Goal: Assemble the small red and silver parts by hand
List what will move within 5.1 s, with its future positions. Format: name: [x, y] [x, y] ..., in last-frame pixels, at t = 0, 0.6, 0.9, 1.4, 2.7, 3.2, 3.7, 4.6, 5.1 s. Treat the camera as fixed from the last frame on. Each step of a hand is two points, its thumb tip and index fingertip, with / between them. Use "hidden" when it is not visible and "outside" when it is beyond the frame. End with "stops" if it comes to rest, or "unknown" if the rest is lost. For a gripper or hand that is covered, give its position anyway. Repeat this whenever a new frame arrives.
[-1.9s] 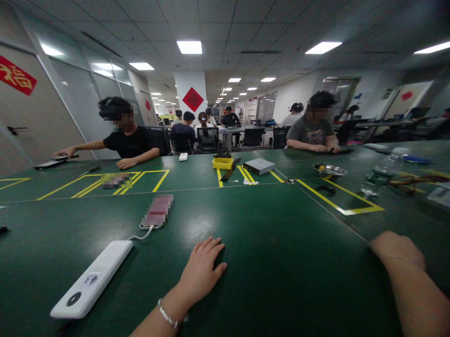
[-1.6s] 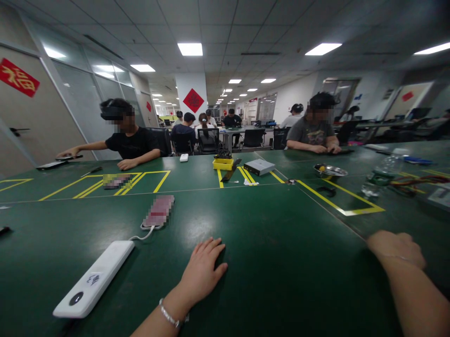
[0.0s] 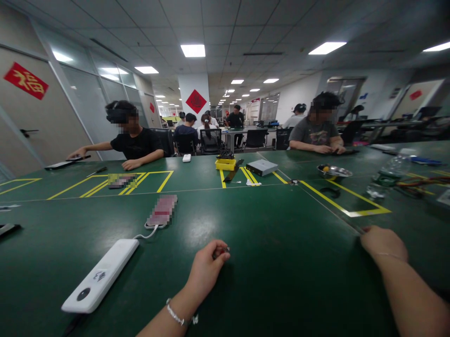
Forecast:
small red cap part: hidden [238, 250] [241, 248] [240, 245] [238, 253] [241, 256] hidden hidden [384, 244]
small silver and dark part: [227, 250] [229, 251] [231, 253] [228, 248] [233, 255] [237, 258] hidden hidden [391, 247]
left hand: [226, 254]/[227, 250] [226, 252]/[230, 249] [231, 257]/[232, 251] [224, 250]/[230, 244] [229, 261]/[233, 256] [229, 263]/[230, 256] [221, 251]/[216, 230] [218, 251]/[220, 238] [227, 265]/[231, 244]
right hand: [362, 234]/[356, 233] [240, 249]/[239, 246] [242, 243]/[241, 247] [242, 245]/[238, 246] [238, 252]/[234, 254] [243, 258]/[232, 252] [275, 220]/[271, 219] [342, 221]/[352, 214] [237, 271]/[227, 252]

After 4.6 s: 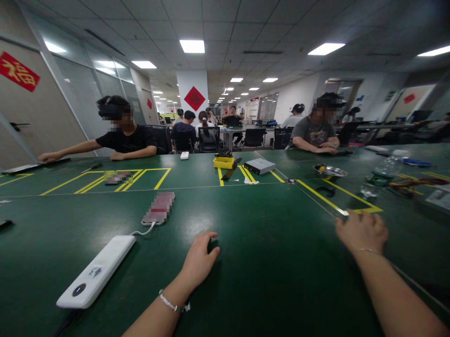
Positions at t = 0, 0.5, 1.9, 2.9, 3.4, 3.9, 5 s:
small red cap part: hidden [376, 241] hidden hidden hidden [241, 237] [232, 246]
small silver and dark part: hidden [382, 243] hidden [226, 247] [224, 249] [223, 243] [225, 247]
left hand: [216, 247]/[217, 235] [224, 261]/[228, 241] [223, 258]/[224, 239] [227, 251]/[228, 249] [226, 255]/[227, 249] [223, 246]/[225, 243] [226, 253]/[227, 249]
right hand: [337, 219]/[346, 213] [234, 267]/[224, 248] [367, 235]/[365, 227] [331, 219]/[338, 213] [359, 234]/[357, 237] [243, 236]/[240, 234] [233, 249]/[231, 243]

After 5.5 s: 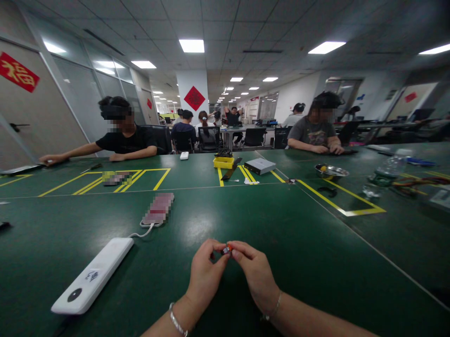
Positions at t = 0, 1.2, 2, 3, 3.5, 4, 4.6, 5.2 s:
small red cap part: [230, 248] [251, 228] hidden [378, 241] [378, 241] [378, 241] [378, 241] [355, 227]
small silver and dark part: [226, 250] [251, 232] hidden [384, 246] hidden hidden hidden hidden
left hand: [227, 253]/[227, 252] [220, 256]/[221, 241] [214, 254]/[217, 245] [225, 266]/[229, 245] [222, 261]/[229, 247] [224, 262]/[229, 247] [236, 269]/[233, 255] [220, 243]/[222, 245]
right hand: [231, 252]/[228, 246] [254, 226]/[253, 226] [378, 238]/[376, 239] [283, 227]/[279, 215] unknown

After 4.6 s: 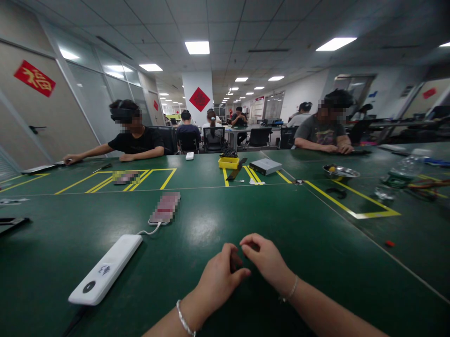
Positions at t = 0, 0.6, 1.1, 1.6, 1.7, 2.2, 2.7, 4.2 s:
small red cap part: [389, 243] [366, 229] [355, 223] [238, 248] stops
left hand: [242, 269]/[239, 255] [226, 243]/[228, 245] [225, 243]/[228, 246] [223, 241]/[228, 247] [223, 242]/[229, 245] [227, 252]/[227, 243] [231, 257]/[232, 251] [232, 253]/[230, 254]
right hand: [245, 248]/[243, 248] [353, 228]/[355, 224] [349, 224]/[346, 227] [239, 252]/[239, 248] [237, 257]/[235, 250] [239, 249]/[236, 246] [238, 250]/[236, 246] [240, 250]/[231, 247]

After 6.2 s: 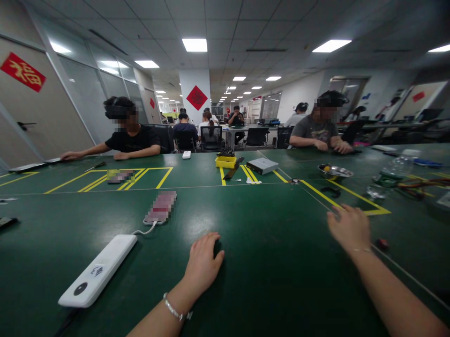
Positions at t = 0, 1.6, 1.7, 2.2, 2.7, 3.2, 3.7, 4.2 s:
small red cap part: [384, 242] [384, 242] [384, 242] [384, 242] [365, 232] [351, 224] [234, 231] [229, 240]
small silver and dark part: [380, 245] hidden hidden hidden hidden [220, 243] [218, 243] [216, 244]
left hand: [220, 251]/[221, 237] [228, 264]/[232, 247] [228, 264]/[232, 247] [232, 262]/[236, 254] [220, 242]/[220, 239] [219, 243]/[219, 241] [216, 241]/[216, 237] [218, 249]/[217, 238]

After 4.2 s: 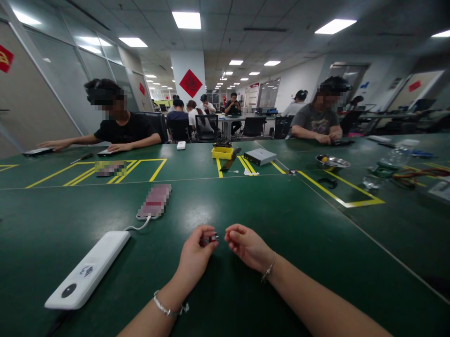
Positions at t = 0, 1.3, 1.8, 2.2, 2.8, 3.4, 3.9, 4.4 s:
small red cap part: [228, 237] [219, 238] [284, 237] [328, 236] [383, 235] [383, 235] hidden hidden
small silver and dark part: [213, 238] [215, 240] [278, 239] [324, 239] [388, 238] [388, 238] hidden hidden
left hand: [215, 243]/[214, 232] [215, 242]/[213, 238] [213, 238]/[209, 224] [211, 240]/[210, 229] [213, 243]/[216, 232] [222, 255]/[226, 238] stops
right hand: [230, 235]/[229, 232] [226, 236]/[217, 243] [272, 204]/[269, 203] [374, 234]/[372, 229] [310, 211]/[316, 204] [322, 211]/[329, 207] [369, 235]/[378, 235] unknown

